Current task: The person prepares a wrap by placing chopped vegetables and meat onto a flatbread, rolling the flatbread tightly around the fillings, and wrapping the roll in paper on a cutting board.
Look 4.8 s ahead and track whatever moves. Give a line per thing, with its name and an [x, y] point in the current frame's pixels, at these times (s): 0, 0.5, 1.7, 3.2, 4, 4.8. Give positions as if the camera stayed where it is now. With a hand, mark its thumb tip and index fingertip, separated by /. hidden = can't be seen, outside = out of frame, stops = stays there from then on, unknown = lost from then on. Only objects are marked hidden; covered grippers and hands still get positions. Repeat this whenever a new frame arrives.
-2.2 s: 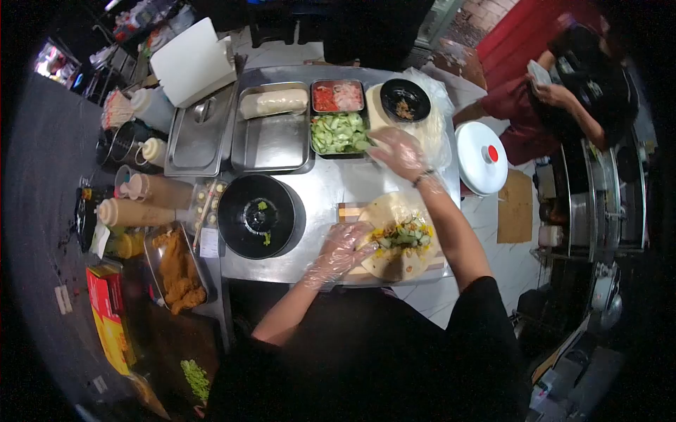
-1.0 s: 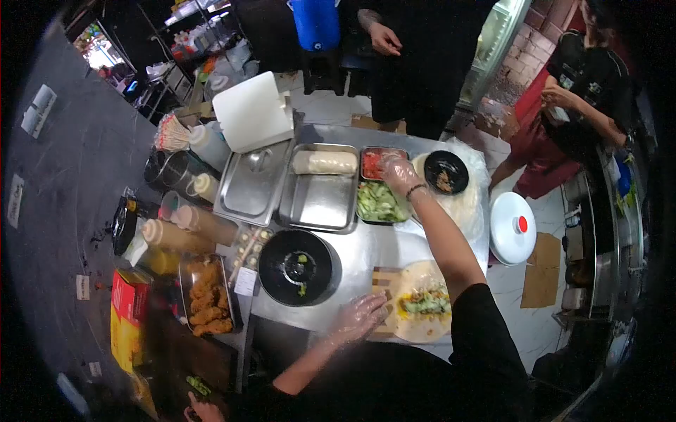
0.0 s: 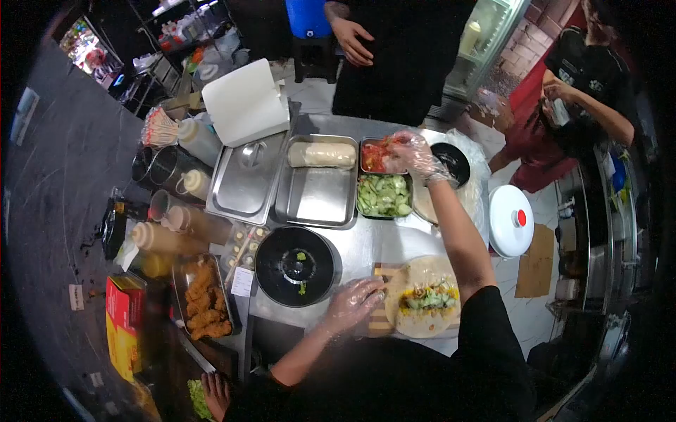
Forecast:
handful of tomato slices: [393, 153] [435, 294] [436, 303] stops
handful of tomato slices: hidden hidden hidden [373, 156] [433, 299] [437, 298]
left hand: [378, 295]/[381, 280] [415, 309]/[411, 283] [429, 307]/[424, 302] [370, 288]/[369, 278] [436, 309]/[438, 290] [386, 308]/[386, 293]
right hand: [390, 147]/[389, 141] [436, 301]/[436, 295] [453, 303]/[454, 297] [370, 154]/[371, 150] [444, 304]/[446, 291] [404, 171]/[404, 163]

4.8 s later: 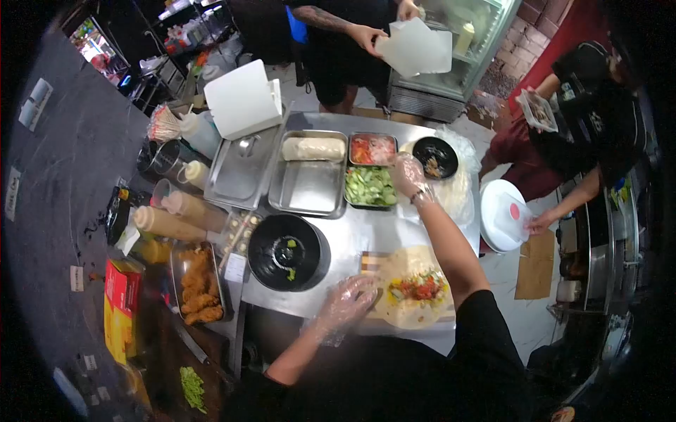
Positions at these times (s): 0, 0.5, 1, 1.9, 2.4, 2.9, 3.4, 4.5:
handful of chopped onion: hidden hidden [379, 151] [420, 292] [433, 293] [431, 288] [425, 296] hidden
left hand: [371, 293]/[371, 278] [345, 279]/[346, 265] [351, 278]/[353, 264] [412, 304]/[413, 274] [422, 297]/[425, 287] [424, 300]/[425, 288] [416, 303]/[422, 271] [423, 290]/[423, 273]
right hand: [390, 162]/[391, 155] [385, 144]/[387, 137] [375, 150]/[377, 147] [414, 292]/[414, 281] [436, 298]/[437, 287] [433, 297]/[434, 285] [419, 306]/[421, 281] [412, 295]/[418, 273]

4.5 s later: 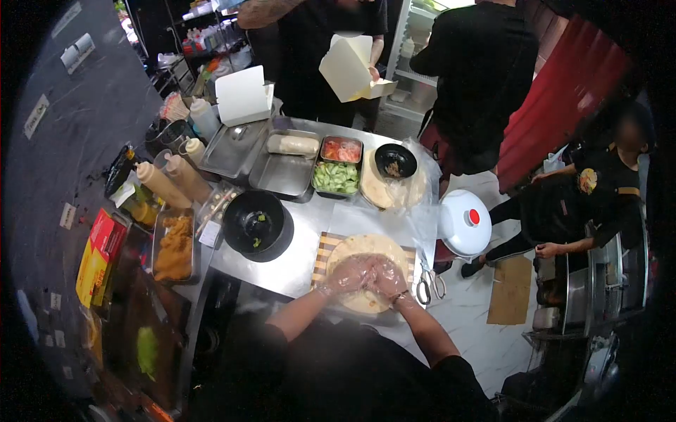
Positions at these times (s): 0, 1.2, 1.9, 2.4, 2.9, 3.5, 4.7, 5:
pile of chopped lettuce: [147, 351] [147, 351] [147, 351] [147, 351] [147, 351] [147, 351] [122, 323] [160, 287]
left hand: [373, 269]/[375, 255] [390, 282]/[386, 274] [411, 294]/[397, 296] [363, 223]/[357, 202] [305, 220]/[326, 209] [158, 362]/[129, 351] [121, 332]/[121, 333] [158, 298]/[159, 296]
right hand: [364, 278]/[371, 257] [401, 239]/[421, 221] [410, 240]/[422, 219] [390, 304]/[406, 274] [334, 293]/[330, 287] [168, 353]/[143, 325] [126, 326]/[125, 323] [163, 295]/[164, 286]

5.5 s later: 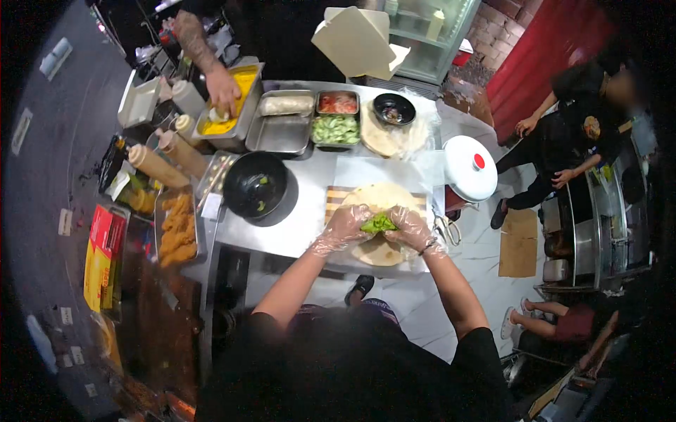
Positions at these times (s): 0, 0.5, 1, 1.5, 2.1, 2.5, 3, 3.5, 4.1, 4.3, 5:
pile of chopped lettuce: [378, 223] [383, 225] [384, 224] [383, 223] [388, 219] [395, 214] [386, 223] [386, 223] [390, 220] [390, 221] [384, 219]
left hand: [369, 230]/[371, 213] [375, 233]/[382, 208] [390, 234]/[390, 196] [389, 222]/[392, 201] [380, 224]/[393, 198] [383, 232]/[396, 216] [387, 232]/[391, 196] [384, 234]/[389, 198] [383, 239]/[372, 195] [384, 237]/[371, 194] [387, 234]/[380, 203]
right hand: [383, 235]/[380, 214] [390, 234]/[388, 208] [384, 230]/[385, 203] [384, 234]/[383, 210] [392, 227]/[393, 193] [393, 221]/[393, 193] [385, 233]/[387, 202] [389, 232]/[391, 203] [418, 222]/[417, 214] [416, 226]/[416, 217] [384, 224]/[393, 203]

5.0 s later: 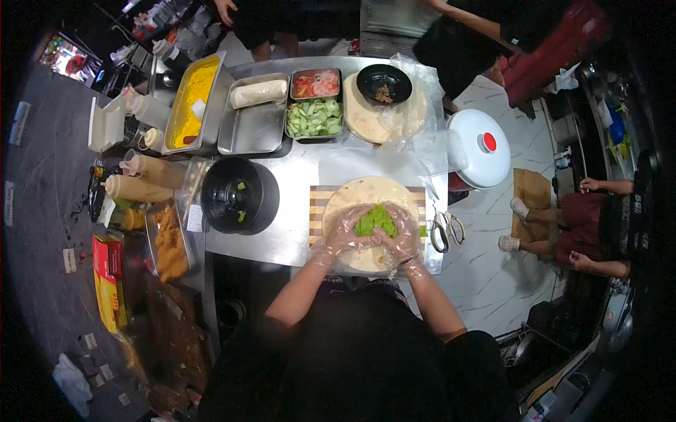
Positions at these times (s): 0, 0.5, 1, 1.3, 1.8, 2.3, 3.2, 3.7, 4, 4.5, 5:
pile of chopped lettuce: [375, 222] [374, 225] [372, 229] [379, 226] [386, 225] [390, 227] [368, 240] [300, 251] stops
small bunch of chopped lettuce: hidden hidden hidden hidden hidden hidden [367, 210] [315, 200] [241, 191] [236, 198] [236, 198]
left hand: [378, 239]/[370, 203] [376, 220]/[380, 195] [370, 217]/[372, 201] [370, 215]/[373, 200] [364, 206]/[367, 193] [373, 234]/[376, 210] [350, 205]/[348, 199] [288, 205]/[288, 198] [223, 202]/[219, 191] [250, 209]/[249, 198] [353, 231]/[355, 208]
right hand: [374, 229]/[385, 203] [373, 222]/[376, 204] [372, 222]/[373, 207] [388, 220]/[387, 206] [412, 239]/[420, 222] [420, 230]/[421, 228] [393, 218]/[394, 206] [317, 201]/[316, 190] [236, 193]/[235, 179] [316, 210]/[307, 204] [404, 243]/[406, 230]

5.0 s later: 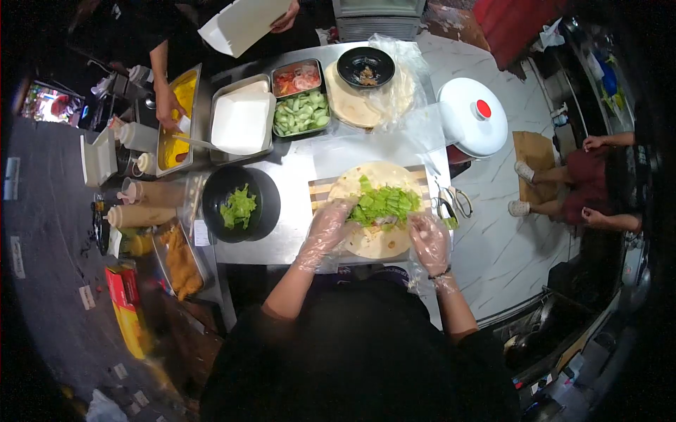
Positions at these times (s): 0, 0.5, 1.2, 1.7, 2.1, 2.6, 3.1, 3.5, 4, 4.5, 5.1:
pile of chopped lettuce: [384, 205] [353, 215] [366, 208] stops
small lettuce scrap: [451, 223] [451, 223] [447, 223] [392, 217] [336, 210] [261, 201] hidden hidden hidden hidden hidden
small lettuce scrap: [354, 214] [312, 211] hidden hidden hidden hidden hidden hidden hidden hidden hidden
left hand: [358, 220]/[355, 197] [304, 216]/[300, 204] [292, 221]/[290, 208] [343, 222]/[340, 210] [340, 219]/[339, 210] [329, 218]/[331, 209] [247, 212]/[240, 201] [307, 216]/[306, 202] [332, 223]/[329, 219] [247, 211]/[243, 206] [207, 209]/[209, 204]
right hand: [411, 225]/[410, 212] [371, 215]/[358, 203] [446, 220]/[443, 207] [443, 225]/[441, 221] [449, 218]/[450, 216] [255, 200]/[253, 188] [393, 158]/[395, 141] [417, 195]/[415, 184] [371, 175]/[367, 172] [370, 184]/[366, 181] [243, 195]/[236, 188]

